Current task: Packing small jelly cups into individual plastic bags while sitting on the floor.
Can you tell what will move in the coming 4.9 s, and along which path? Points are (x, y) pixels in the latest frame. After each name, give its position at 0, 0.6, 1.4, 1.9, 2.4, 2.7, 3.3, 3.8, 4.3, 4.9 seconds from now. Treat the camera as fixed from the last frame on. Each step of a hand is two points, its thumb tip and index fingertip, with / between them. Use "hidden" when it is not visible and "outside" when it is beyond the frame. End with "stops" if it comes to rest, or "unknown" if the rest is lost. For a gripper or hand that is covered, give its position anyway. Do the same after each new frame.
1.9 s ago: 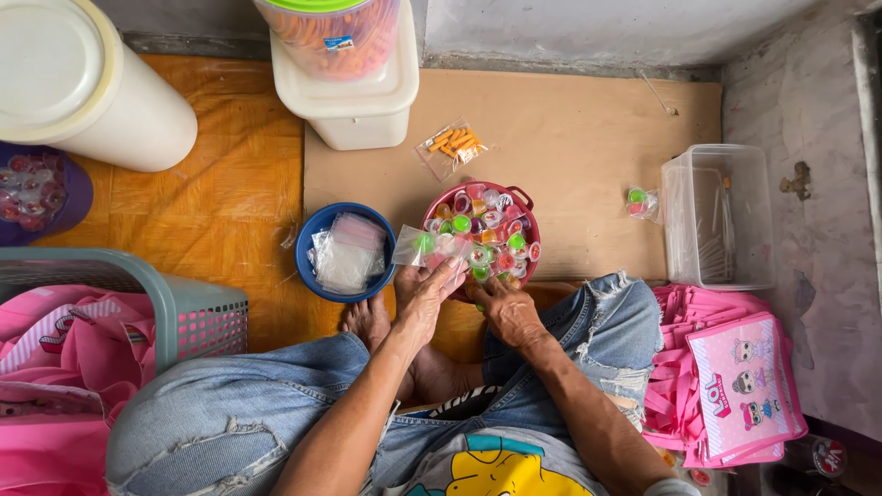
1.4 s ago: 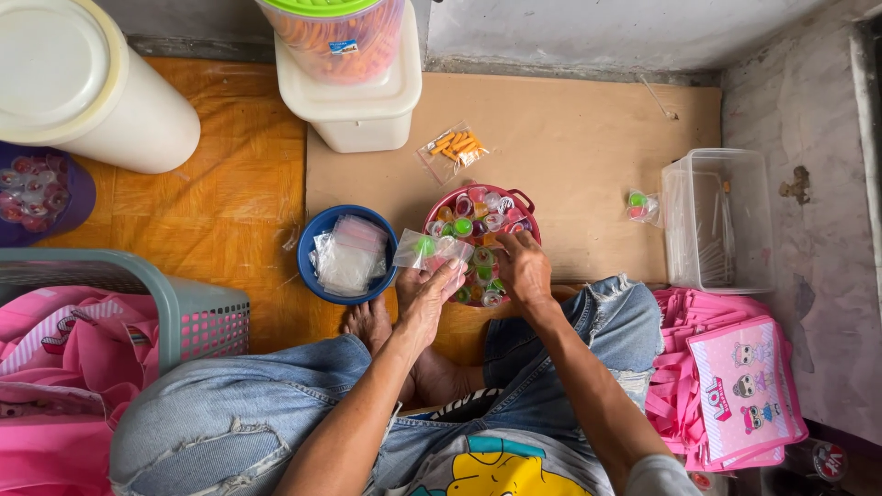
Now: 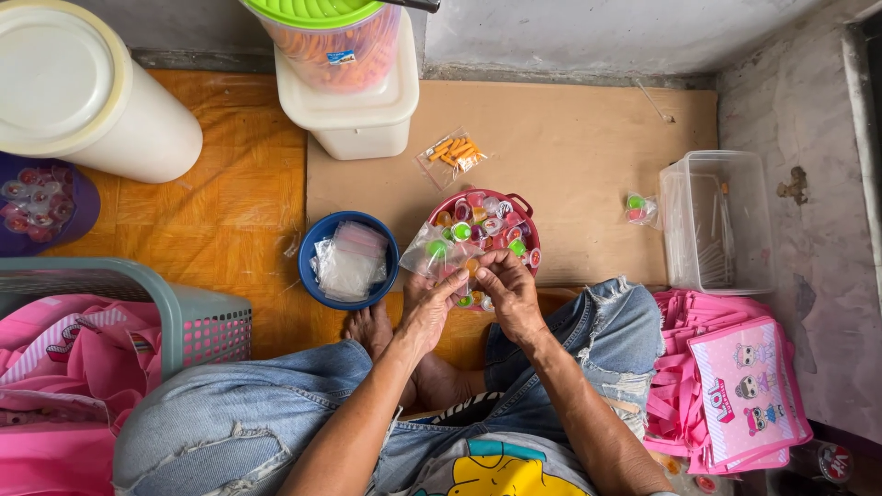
clear zip bag of jelly cups: (438, 254) (440, 254) (439, 257) (459, 260) (466, 272) (469, 282) (473, 291) (478, 300) stops
orange jelly cup: (471, 266) (470, 261) hidden hidden (468, 271) (470, 279) (476, 292) (480, 303) hidden hidden
left hand: (471, 267)/(453, 247) (464, 261)/(452, 247) (462, 256)/(450, 247) (451, 252)/(449, 245) (481, 278)/(462, 260) (482, 284)/(463, 265) (484, 281)/(474, 278) (487, 285)/(479, 292) (494, 291)/(489, 293) (483, 283)/(483, 281)
right hand: (480, 270)/(481, 263) (477, 268)/(478, 258) (467, 274)/(465, 266) (477, 271)/(475, 263) (495, 263)/(504, 263) (503, 261)/(516, 259) (504, 264)/(519, 261) (500, 278)/(512, 272) (497, 287)/(509, 276) (502, 282)/(514, 275)

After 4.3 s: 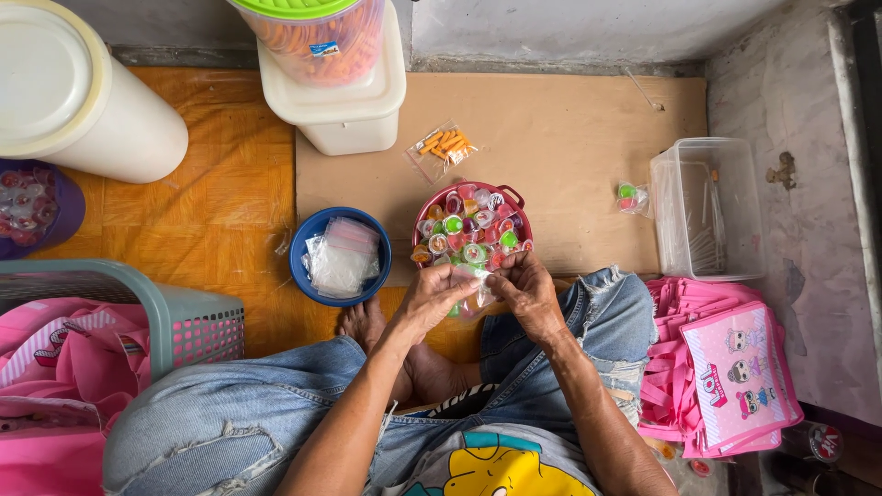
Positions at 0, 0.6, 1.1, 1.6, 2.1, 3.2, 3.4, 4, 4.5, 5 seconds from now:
left hand: (485, 281)/(481, 284) (474, 274)/(474, 272) (482, 277)/(482, 275) (479, 282)/(478, 276) (478, 282)/(478, 276) (474, 282)/(474, 281) (469, 278)/(468, 277) (473, 274)/(472, 273) (471, 275)/(472, 277) (460, 268)/(461, 274)
right hand: (488, 277)/(500, 266) (494, 273)/(505, 265) (483, 278)/(499, 265) (482, 282)/(497, 268) (484, 281)/(499, 269) (491, 277)/(510, 272) (503, 273)/(521, 272) (512, 274)/(534, 271) (491, 285)/(506, 276) (508, 268)/(510, 273)

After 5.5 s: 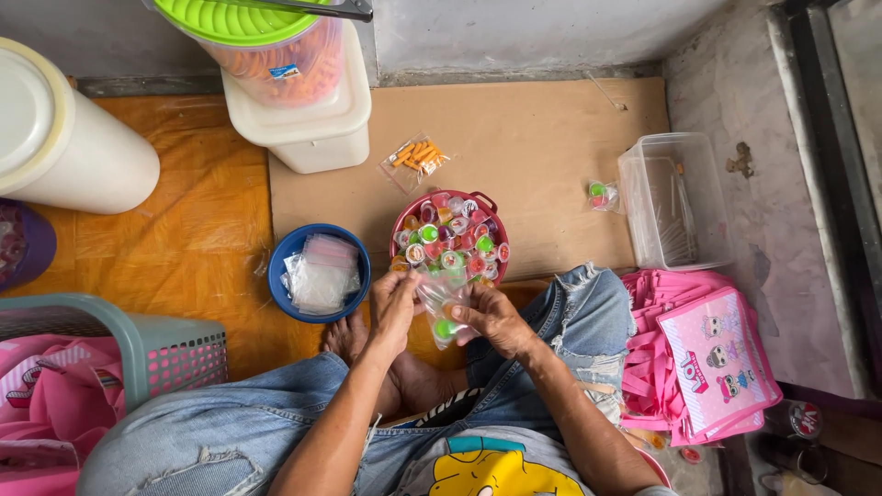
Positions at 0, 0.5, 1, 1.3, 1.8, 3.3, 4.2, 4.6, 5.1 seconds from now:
clear zip bag of jelly cups: (444, 304) (602, 211) stops
clear zip bag for jelly cups: hidden hidden hidden hidden (321, 259) (396, 266) (385, 266) (394, 260) (391, 255)
orange jelly cup: (528, 255) (591, 205) hidden hidden hidden hidden hidden hidden hidden
pale translucent jelly cup: hidden hidden hidden hidden hidden hidden (446, 263) (428, 269) (409, 260)
left hand: (417, 266)/(425, 271) (370, 253)/(389, 262) (469, 289)/(466, 283) (444, 268)/(441, 266) (413, 246)/(408, 246) (426, 269)/(413, 269) (407, 253)/(395, 256) (421, 260)/(404, 254) (421, 255)/(406, 246)
right hand: (448, 308)/(452, 301) (582, 227)/(575, 242) (343, 316)/(338, 303) (326, 269)/(325, 253) (327, 262)/(335, 259) (426, 277)/(438, 292) (455, 258)/(451, 259) (433, 268)/(434, 267) (420, 273)/(424, 268)

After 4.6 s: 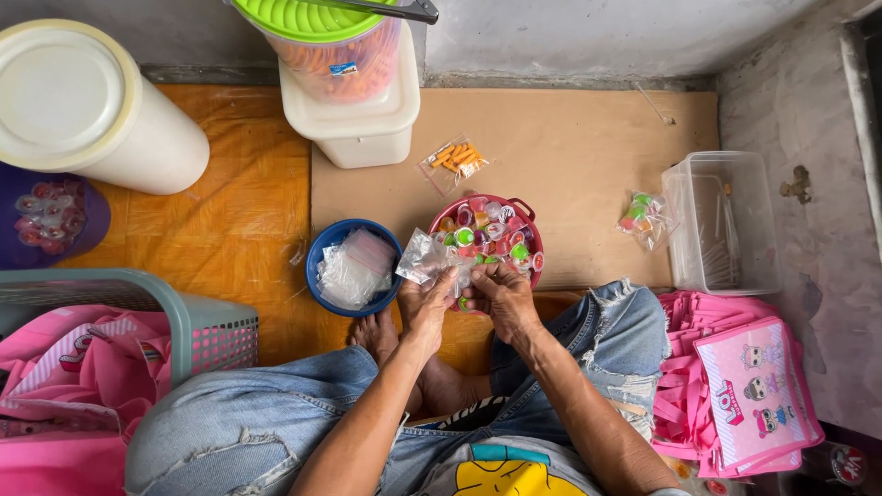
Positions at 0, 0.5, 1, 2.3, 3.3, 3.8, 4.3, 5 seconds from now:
clear zip bag for jelly cups: (433, 263) (431, 258) (412, 260) (430, 260) (430, 259) (434, 263) (428, 259) (427, 261)
pale translucent jelly cup: (466, 274) (447, 265) (424, 260) hidden hidden hidden hidden hidden
left hand: (460, 265)/(443, 257) (461, 260)/(446, 250) (444, 254)/(426, 249) (472, 263)/(456, 246) (456, 256)/(437, 243) (465, 261)/(446, 247) (458, 263)/(432, 246) (452, 255)/(433, 247)
right hand: (471, 274)/(472, 273) (458, 278)/(462, 274) (445, 296)/(456, 294) (468, 269)/(470, 262) (459, 267)/(462, 260) (464, 269)/(466, 262) (461, 293)/(466, 284) (466, 319)/(476, 317)

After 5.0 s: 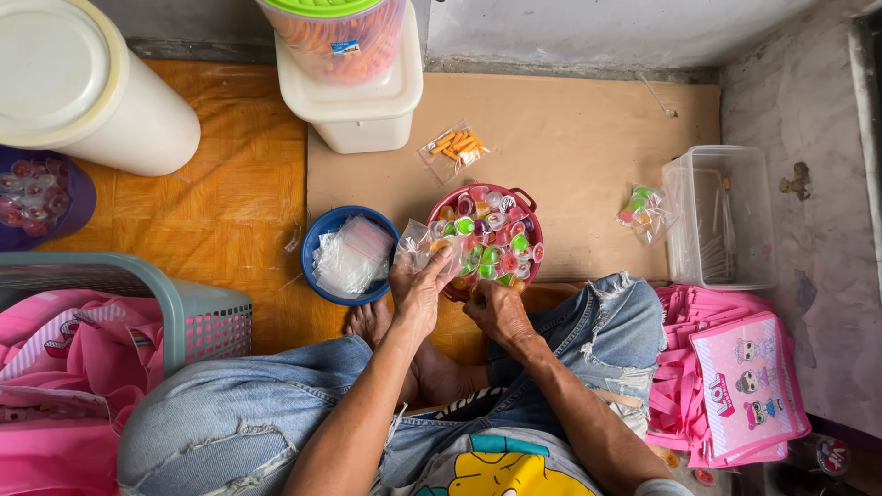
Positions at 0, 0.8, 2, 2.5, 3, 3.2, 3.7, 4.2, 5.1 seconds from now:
clear zip bag for jelly cups: (429, 249) (441, 252) (459, 253) (455, 257) (453, 253) (464, 250) (489, 285) stops
orange jelly cup: (440, 248) (451, 254) (467, 251) (460, 253) (453, 248) (458, 245) (475, 300) hidden hidden
green jelly cup: hidden hidden (482, 271) (476, 275) (472, 263) (482, 266) (496, 295) stops
left hand: (455, 243)/(435, 235) (473, 256)/(449, 238) (479, 264)/(452, 245) (478, 265)/(451, 249) (471, 254)/(451, 243) (474, 254)/(454, 246) (495, 279)/(484, 284) (484, 265)/(485, 272) (492, 269)/(488, 281)
right hand: (466, 308)/(475, 306) (464, 266)/(462, 265) (483, 251)/(488, 260) (477, 262)/(471, 253) (471, 264)/(470, 251) (475, 263)/(480, 265) (511, 275)/(522, 260) (520, 267)/(531, 260) (510, 267)/(524, 256)

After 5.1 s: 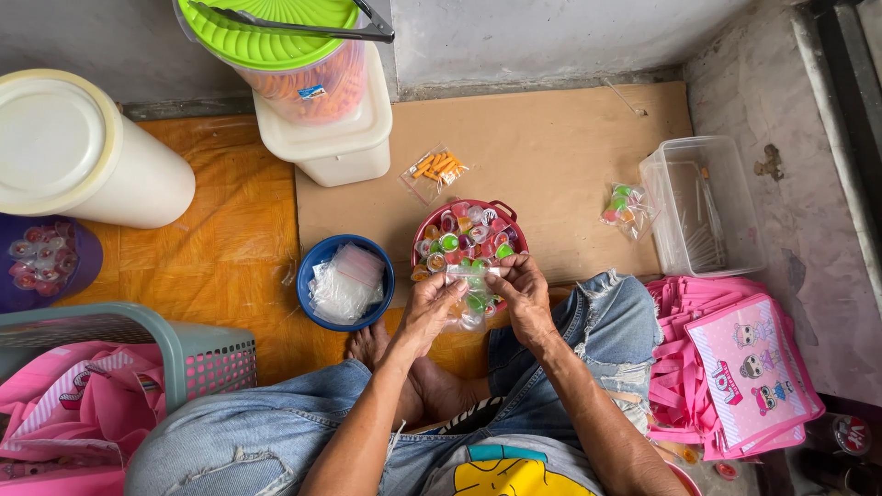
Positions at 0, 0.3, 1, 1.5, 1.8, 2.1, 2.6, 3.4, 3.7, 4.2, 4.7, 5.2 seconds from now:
clear zip bag for jelly cups: (471, 296) (474, 300) (471, 301) (470, 298) (472, 298) (476, 297) (470, 303) (474, 302) (473, 308) (463, 308) (464, 306) (577, 223)
green jelly cup: (474, 302) (478, 305) (472, 310) (474, 308) (482, 308) (481, 305) (476, 311) (470, 311) (479, 316) (468, 316) (470, 313) (585, 229)
left hand: (467, 279)/(466, 291) (471, 279)/(469, 290) (472, 287)/(472, 285) (464, 289)/(464, 288) (460, 286)/(459, 285) (464, 286)/(464, 285) (468, 292)/(457, 271) (463, 284)/(446, 273) (464, 284)/(454, 279) (457, 276)/(450, 266) (442, 266)/(453, 272) (476, 292)/(472, 286)
right hand: (487, 276)/(500, 264) (484, 277)/(496, 265) (473, 291)/(487, 274) (478, 290)/(494, 280) (484, 290)/(501, 281) (482, 292)/(497, 277) (477, 291)/(491, 281) (494, 291)/(510, 284) (481, 294)/(472, 301) (482, 284)/(465, 301) (491, 281)/(476, 295) (623, 227)/(636, 239)

